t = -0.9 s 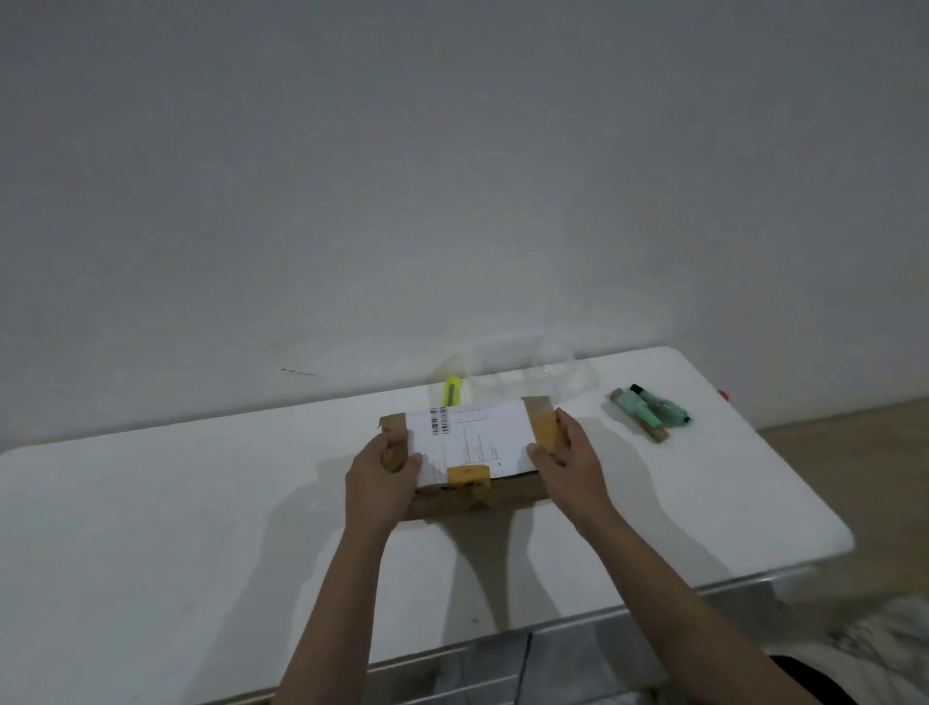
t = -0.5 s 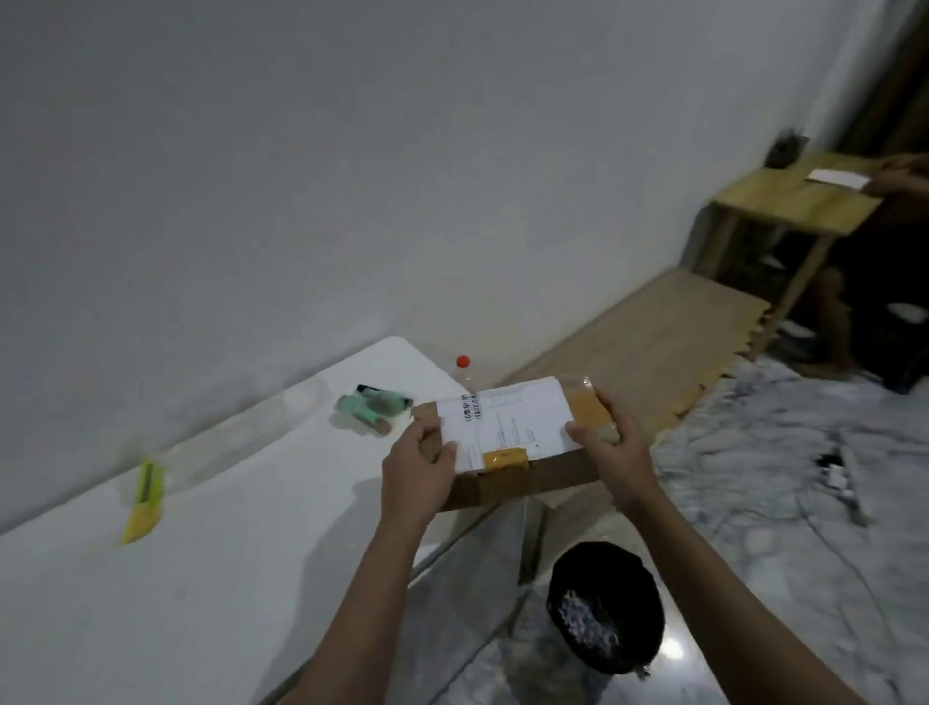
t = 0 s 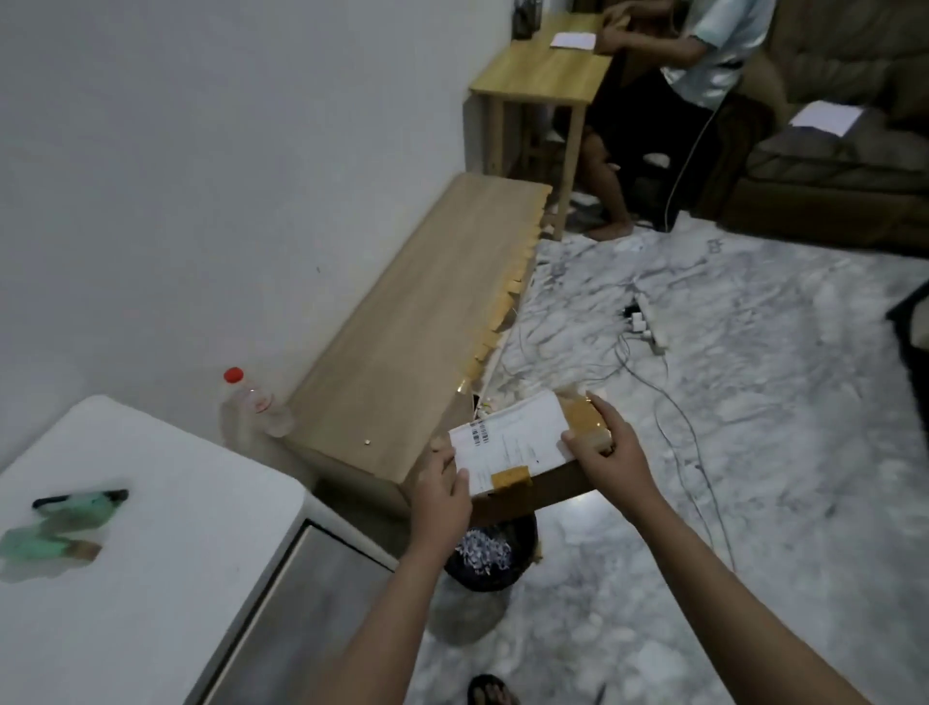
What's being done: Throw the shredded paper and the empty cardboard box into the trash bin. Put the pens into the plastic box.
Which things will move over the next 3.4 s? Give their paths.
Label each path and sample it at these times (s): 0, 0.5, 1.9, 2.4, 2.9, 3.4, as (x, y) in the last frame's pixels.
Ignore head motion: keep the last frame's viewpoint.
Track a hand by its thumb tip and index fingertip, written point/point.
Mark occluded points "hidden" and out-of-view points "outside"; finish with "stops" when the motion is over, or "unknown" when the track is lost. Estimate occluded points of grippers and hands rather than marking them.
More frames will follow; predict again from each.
cardboard box with white label: (523, 456) (509, 492) hidden hidden hidden hidden
bunch of green pens: (64, 526) (64, 526) (45, 529) outside outside outside
left hand: (465, 469)/(458, 451) (467, 527)/(452, 517) outside outside outside outside
right hand: (565, 429)/(586, 389) (501, 475)/(528, 444) (31, 580)/(12, 536) outside outside outside

